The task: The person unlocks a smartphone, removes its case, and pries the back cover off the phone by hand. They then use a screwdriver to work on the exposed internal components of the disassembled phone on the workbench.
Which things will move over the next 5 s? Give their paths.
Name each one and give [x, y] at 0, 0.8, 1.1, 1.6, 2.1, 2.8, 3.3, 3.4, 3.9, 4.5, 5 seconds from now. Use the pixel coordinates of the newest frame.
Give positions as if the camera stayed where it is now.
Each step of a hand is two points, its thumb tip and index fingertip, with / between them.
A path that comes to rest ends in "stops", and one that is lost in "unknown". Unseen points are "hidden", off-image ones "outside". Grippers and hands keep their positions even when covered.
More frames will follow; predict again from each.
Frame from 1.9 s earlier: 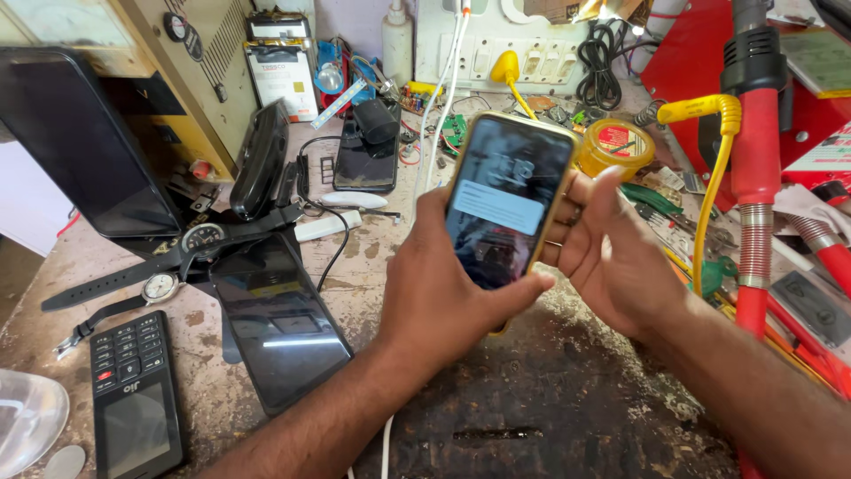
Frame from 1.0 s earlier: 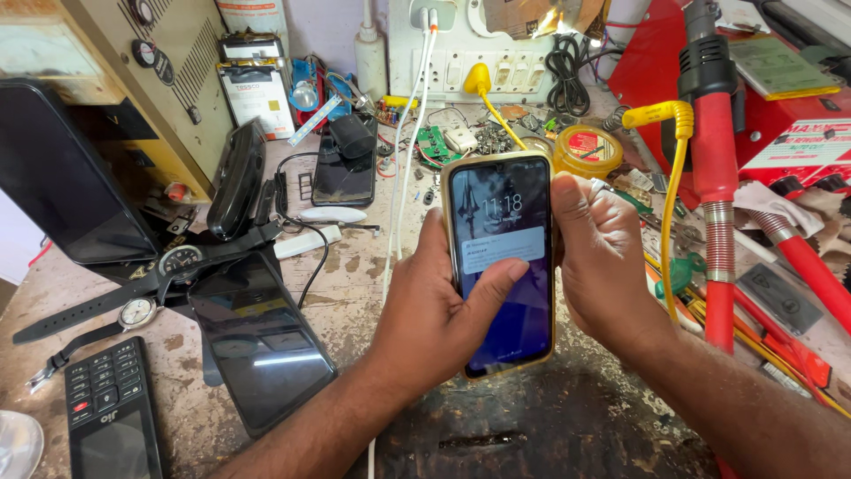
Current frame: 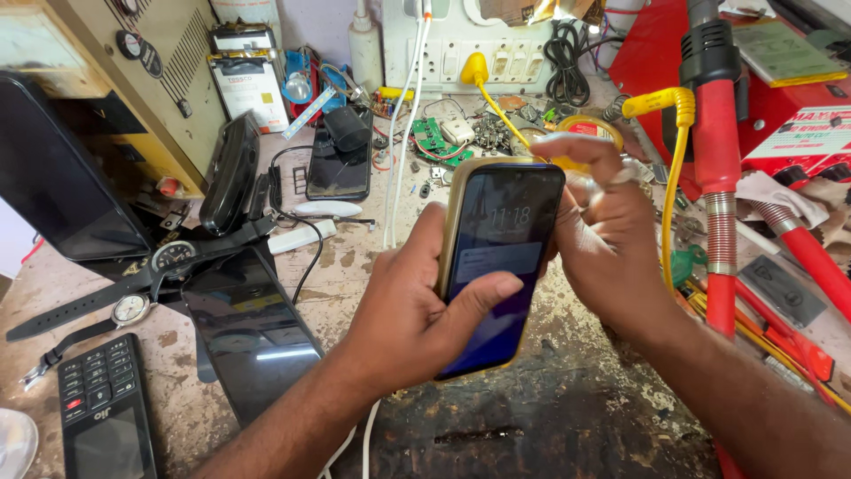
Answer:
blue smartphone: [495, 266] [502, 218] [494, 228] [519, 188] [499, 201] [501, 197] [488, 195] [489, 195] [487, 208] [485, 213] [486, 177]
yellowed translucent phone case: [481, 269] [484, 205] [478, 222] [311, 195] [274, 248] [312, 225] stops
left hand: [509, 280]/[476, 243] [506, 140]/[510, 95] [483, 144]/[519, 132] [286, 89]/[291, 92] [374, 143]/[338, 130] [458, 186]/[503, 176] [443, 183]/[492, 179] [443, 179]/[498, 177] [438, 195]/[493, 200] [439, 199]/[487, 206] [504, 233]/[437, 164]
right hand: [547, 192]/[542, 167] [538, 185]/[545, 148] [543, 176]/[545, 154] [576, 118]/[571, 119] [546, 144]/[548, 136] [562, 142]/[543, 132] [564, 141]/[520, 153] [564, 133]/[524, 148] [556, 148]/[527, 156] [557, 154]/[532, 162] [558, 151]/[517, 163]

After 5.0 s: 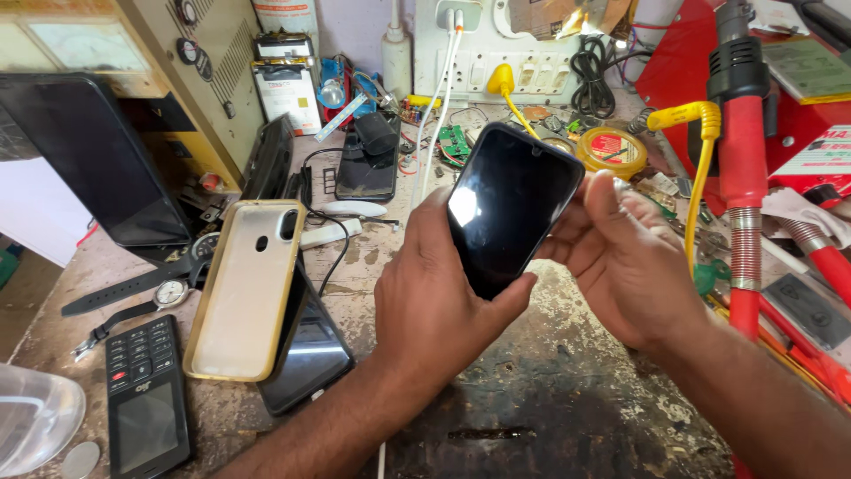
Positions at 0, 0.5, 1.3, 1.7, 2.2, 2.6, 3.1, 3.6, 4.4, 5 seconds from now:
blue smartphone: [509, 213] [515, 203] [522, 202] [506, 217] [505, 209] [503, 205] [505, 202] [512, 193] [514, 180] [537, 185]
left hand: [530, 284]/[448, 193] [536, 260]/[456, 174] [542, 259]/[457, 165] [544, 252]/[503, 192] [548, 257]/[471, 170] [543, 253]/[458, 168] [542, 243]/[468, 166] [538, 246]/[464, 166] [546, 228]/[467, 138] [548, 241]/[481, 144]
right hand: [605, 185]/[550, 196] [582, 177]/[535, 176] [584, 168]/[529, 160] [557, 201]/[523, 184] [553, 221]/[530, 203] [546, 214]/[514, 194] [550, 212]/[526, 194] [562, 185]/[522, 180] [600, 161]/[548, 172] [684, 108]/[526, 147]

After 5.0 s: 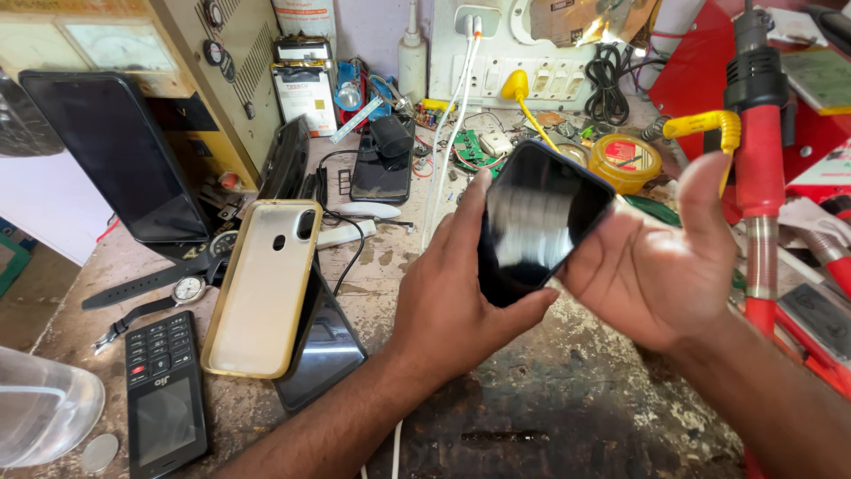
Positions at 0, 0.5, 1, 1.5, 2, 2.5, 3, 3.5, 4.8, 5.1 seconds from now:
blue smartphone: [539, 224] [472, 234] [465, 229] [500, 239] [518, 253] [522, 249] [503, 252] [494, 258] [474, 274] [479, 279]
left hand: [550, 294]/[469, 170] [481, 237]/[509, 212] [437, 224]/[509, 210] [511, 267]/[473, 172] [532, 312]/[494, 176] [542, 321]/[498, 171] [514, 262]/[480, 173] [499, 279]/[472, 173] [475, 310]/[457, 188] [485, 323]/[457, 191]
right hand: [743, 135]/[526, 174] [603, 206]/[535, 184] [503, 302]/[513, 216] [532, 267]/[517, 225] [542, 262]/[534, 196] [548, 268]/[529, 185] [527, 277]/[513, 186] [506, 300]/[503, 193] [491, 327]/[480, 211] [494, 341]/[472, 227]

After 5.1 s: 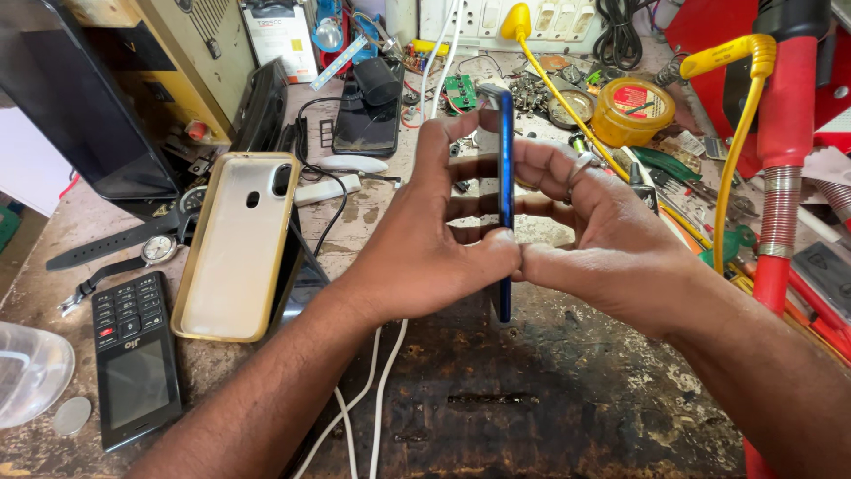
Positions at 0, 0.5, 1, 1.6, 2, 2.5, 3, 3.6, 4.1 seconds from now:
blue smartphone: [501, 204] [494, 202] [485, 196] [485, 195] [486, 189] [478, 181] [476, 173] [453, 171] [460, 174]
left hand: [507, 243]/[478, 120] [501, 240]/[476, 118] [497, 246]/[453, 119] [507, 259]/[449, 120] [508, 267]/[443, 120] [495, 244]/[427, 123] [517, 251]/[420, 120] [473, 210]/[452, 130] [452, 210]/[474, 141]
right hand: [517, 258]/[492, 156] [506, 279]/[480, 166] [505, 273]/[471, 174] [507, 277]/[475, 179] [502, 285]/[474, 203] [513, 276]/[472, 186] [508, 275]/[476, 177] [517, 256]/[518, 143] [511, 278]/[502, 177]

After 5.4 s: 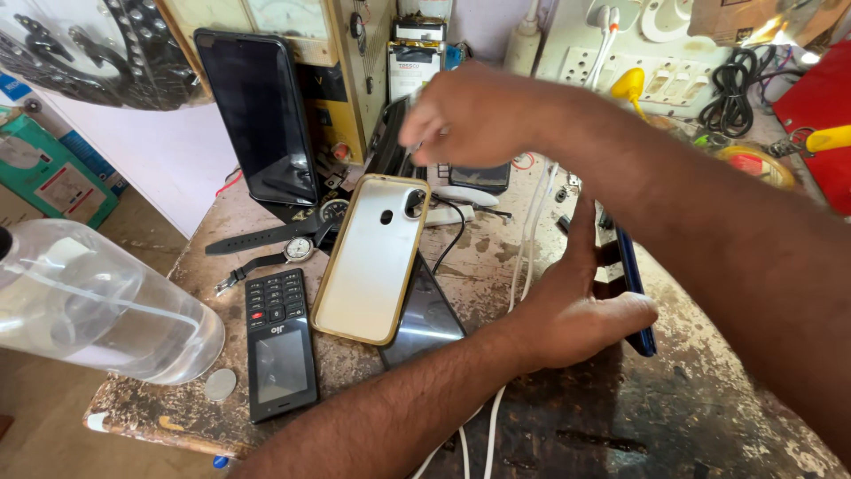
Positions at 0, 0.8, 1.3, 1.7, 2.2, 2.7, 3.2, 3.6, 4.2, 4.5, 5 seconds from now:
blue smartphone: [628, 266] [624, 258] [584, 211] [603, 239] [631, 252] [638, 257] [653, 262] [660, 260] [540, 195] [552, 183] [614, 243]
left hand: [648, 307]/[589, 197] [664, 311]/[648, 244] [607, 275]/[537, 158] [603, 301]/[574, 174] [611, 312]/[607, 179] [619, 296]/[628, 144] [627, 305]/[649, 153] [633, 312]/[661, 159] [528, 201]/[456, 135] [538, 217]/[456, 124] [617, 266]/[558, 136]
right hand: [419, 165]/[405, 142] [412, 210]/[392, 199] [644, 202]/[638, 140] [623, 278]/[615, 190] [640, 279]/[657, 151] [646, 268]/[661, 159] [673, 238]/[674, 171] [697, 228]/[686, 189] [636, 261]/[632, 194] [666, 256]/[649, 183] [625, 307]/[624, 237]

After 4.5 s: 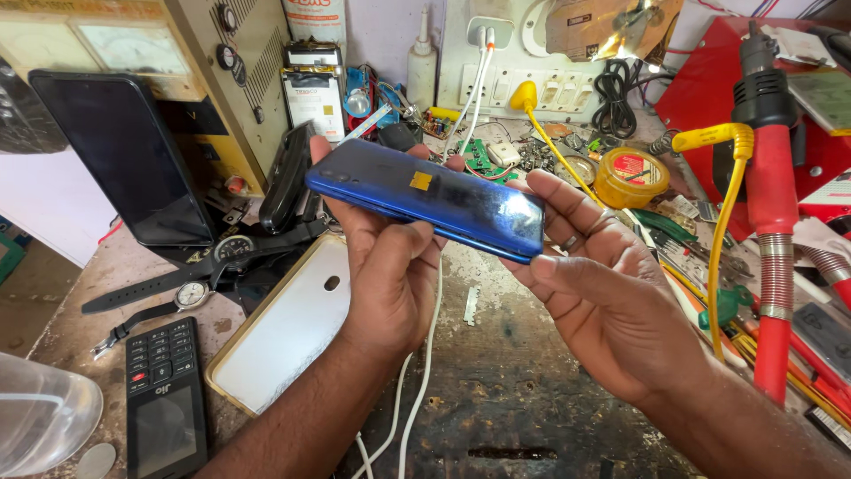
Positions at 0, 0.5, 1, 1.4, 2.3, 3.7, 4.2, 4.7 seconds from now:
blue smartphone: [425, 197] [502, 253] [547, 313] [548, 311] [559, 348] [559, 348] [568, 353] [576, 357]
yellowed translucent phone case: [290, 326] [290, 326] [318, 306] [392, 189] [405, 240] stops
black smartphone with charging cable: [338, 355] [338, 355] [338, 355] [338, 355] [302, 335] [281, 331] stops
thin black sheet: hidden hidden hidden hidden hidden outside [491, 331] outside
left hand: [419, 234]/[325, 141] [507, 277]/[433, 145] [348, 356]/[276, 290] [439, 214]/[371, 195] [278, 422]/[207, 332] outside [488, 435]/[514, 408] [538, 414]/[607, 311]
right hand: [546, 263]/[530, 186] [519, 320]/[519, 243] [547, 370]/[575, 302] [541, 371]/[567, 298] [295, 447]/[324, 328] [239, 404]/[303, 308] [552, 298]/[478, 296] [741, 439]/[766, 416]

